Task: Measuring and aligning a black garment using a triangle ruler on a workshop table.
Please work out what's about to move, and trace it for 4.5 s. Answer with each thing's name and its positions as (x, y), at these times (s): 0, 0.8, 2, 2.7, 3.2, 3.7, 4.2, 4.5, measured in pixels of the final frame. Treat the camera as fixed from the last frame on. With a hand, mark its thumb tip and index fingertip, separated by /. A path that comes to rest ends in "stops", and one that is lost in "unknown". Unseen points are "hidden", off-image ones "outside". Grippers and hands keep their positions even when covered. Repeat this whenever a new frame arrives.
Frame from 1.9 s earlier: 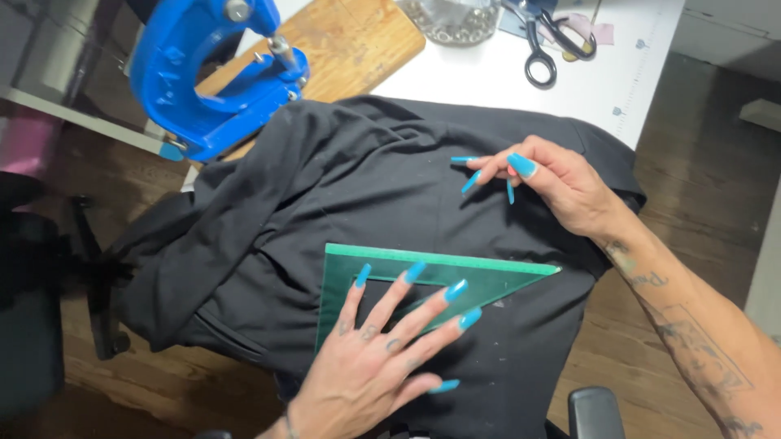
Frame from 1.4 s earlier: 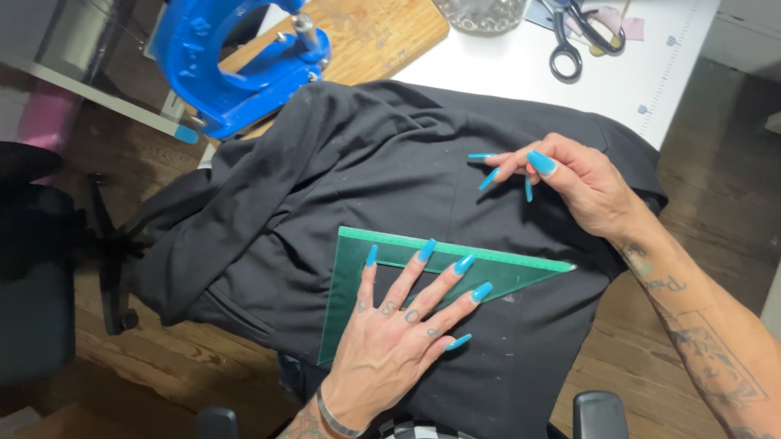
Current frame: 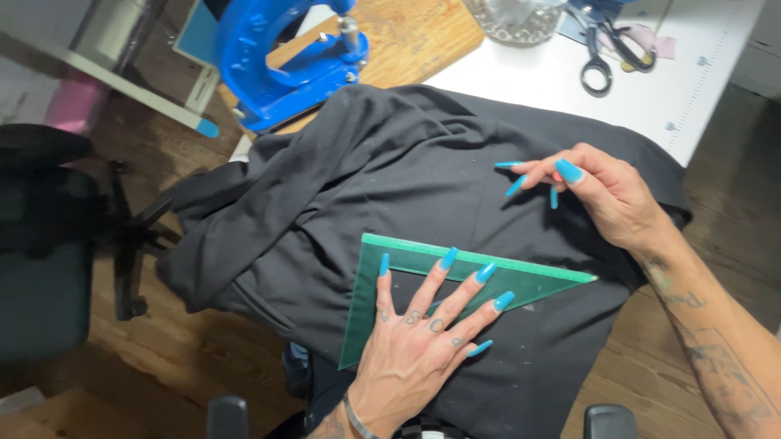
left hand: (476, 348)/(500, 303) (475, 351)/(504, 307) (471, 347)/(494, 301) (471, 351)/(498, 310) (474, 353)/(505, 311) (474, 351)/(499, 306) (342, 276)/(353, 232) (333, 262)/(345, 217)
right hand: (565, 171)/(554, 190) (571, 159)/(567, 184) (576, 404)/(558, 389) (570, 402)/(551, 383) (639, 289)/(617, 267) (575, 369)/(565, 361) (552, 438)/(542, 426) outside

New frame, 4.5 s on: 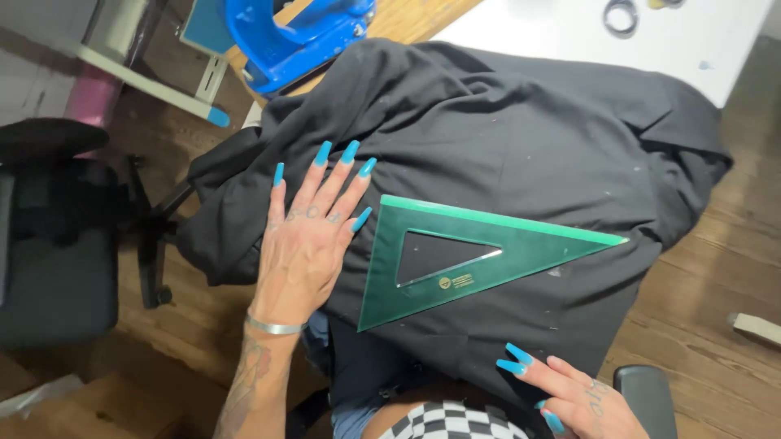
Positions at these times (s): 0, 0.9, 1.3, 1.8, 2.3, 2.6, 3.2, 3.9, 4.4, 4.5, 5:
left hand: (357, 216)/(367, 169) (395, 270)/(399, 219) (386, 265)/(389, 211) (374, 263)/(378, 213) (374, 251)/(374, 200) (378, 242)/(377, 191) (381, 245)/(379, 193) (391, 251)/(386, 194) (555, 166)/(597, 141) (553, 149)/(597, 123) (521, 282)/(550, 252)
right hand: (554, 415)/(564, 417) (605, 311)/(593, 304) (603, 305)/(592, 303) (616, 286)/(605, 296) (614, 285)/(603, 296) (614, 292)/(605, 279) (618, 292)/(606, 277) (615, 294)/(608, 273) (571, 355)/(552, 332) (571, 356)/(558, 324) (565, 379)/(551, 361)

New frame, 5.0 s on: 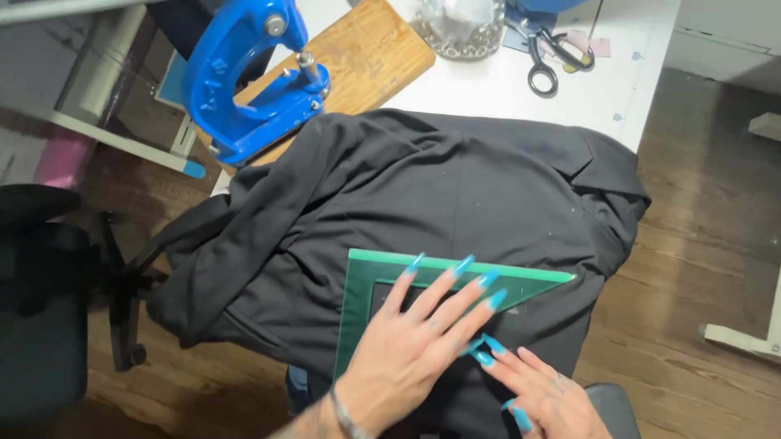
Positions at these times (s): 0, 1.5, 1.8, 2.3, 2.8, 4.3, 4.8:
green triangle ruler: (425, 305) (426, 302) (426, 299) (421, 305) (423, 300) (435, 291) (439, 290)
left hand: (469, 328)/(491, 299) (441, 338)/(468, 305) (435, 339)/(463, 308) (443, 344)/(466, 309) (441, 343)/(466, 309) (439, 345)/(461, 311) (441, 346)/(460, 313)
right hand: (526, 417)/(512, 399) (560, 355)/(529, 353) (557, 360)/(525, 344) outside/(492, 407) (536, 379)/(511, 372) (403, 241)/(417, 243) (402, 240)/(414, 242)

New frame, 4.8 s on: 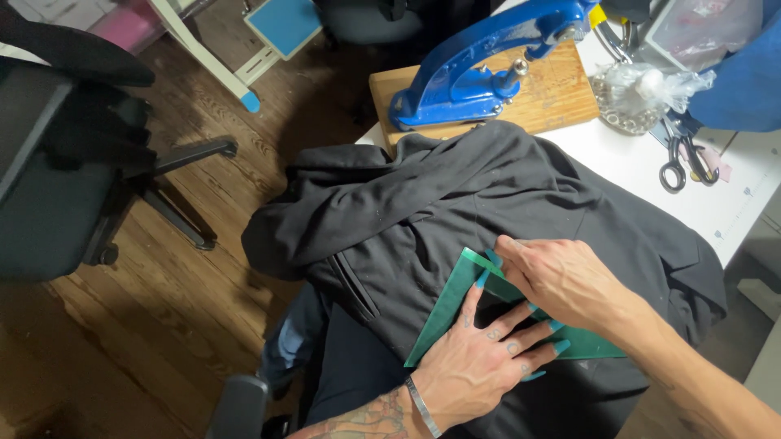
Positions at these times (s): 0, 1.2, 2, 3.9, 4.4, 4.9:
green triangle ruler: (512, 320) (508, 319) (506, 320) (486, 350) (500, 347) (499, 345)
black jacket: (500, 238) (500, 238) (500, 238) (500, 238) (500, 238) (536, 266)
left hand: (521, 372)/(555, 349) (520, 370)/(554, 349) (514, 371)/(550, 349) (521, 395)/(548, 355) (492, 318)/(496, 264) (489, 198)/(519, 183)
right hand: (511, 262)/(523, 269) (515, 259)/(529, 266) (503, 260)/(517, 264) outside (559, 428)/outside (559, 427)/(554, 407)

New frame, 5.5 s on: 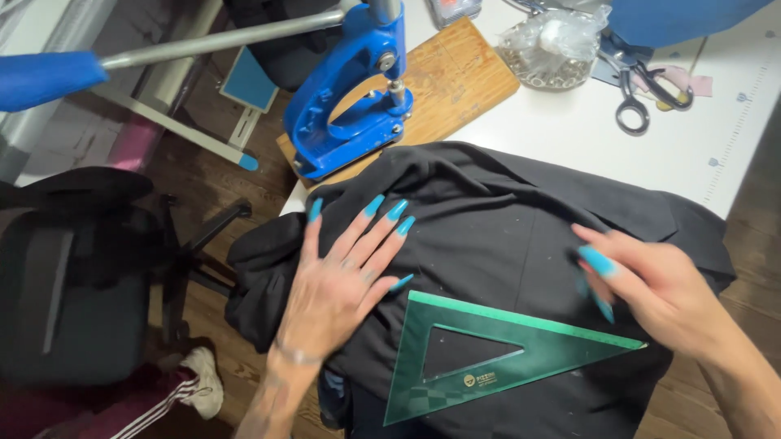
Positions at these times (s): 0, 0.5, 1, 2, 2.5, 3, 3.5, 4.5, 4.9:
green triangle ruler: (483, 354) (481, 356) (480, 334) (484, 326) (484, 326) (484, 326) (484, 326) (492, 321) (510, 309)
left hand: (396, 283)/(400, 236) (417, 391)/(376, 406) (387, 371)/(399, 391) unknown
right hand: (598, 258)/(594, 288) (632, 420)/(614, 428) (645, 438)/outside outside/(554, 437) (627, 224)/(626, 253) (668, 320)/(642, 324) (663, 292)/(631, 275) (625, 382)/(604, 382) (611, 417)/(593, 407)

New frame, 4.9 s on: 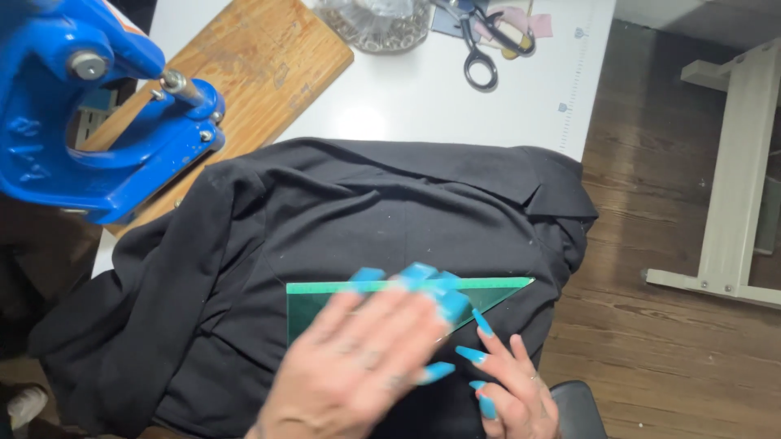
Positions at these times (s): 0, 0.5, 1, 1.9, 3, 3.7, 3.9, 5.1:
green triangle ruler: (376, 332) (380, 334) (375, 337) (385, 347) (383, 339) (379, 347) stops
left hand: (422, 369)/(431, 316) (442, 350)/(476, 311) (447, 347)/(479, 313) (453, 354)/(490, 314) (322, 379)/(303, 321) (275, 398)/(257, 340) (219, 420)/(199, 352) (312, 387)/(268, 347)
right hand: (501, 405)/(488, 392) (493, 423)/(486, 407) (491, 429)/(483, 410) outside/(483, 422) (570, 345)/(555, 351) (591, 351)/(561, 347) (591, 338)/(566, 336) (544, 336)/(540, 336)

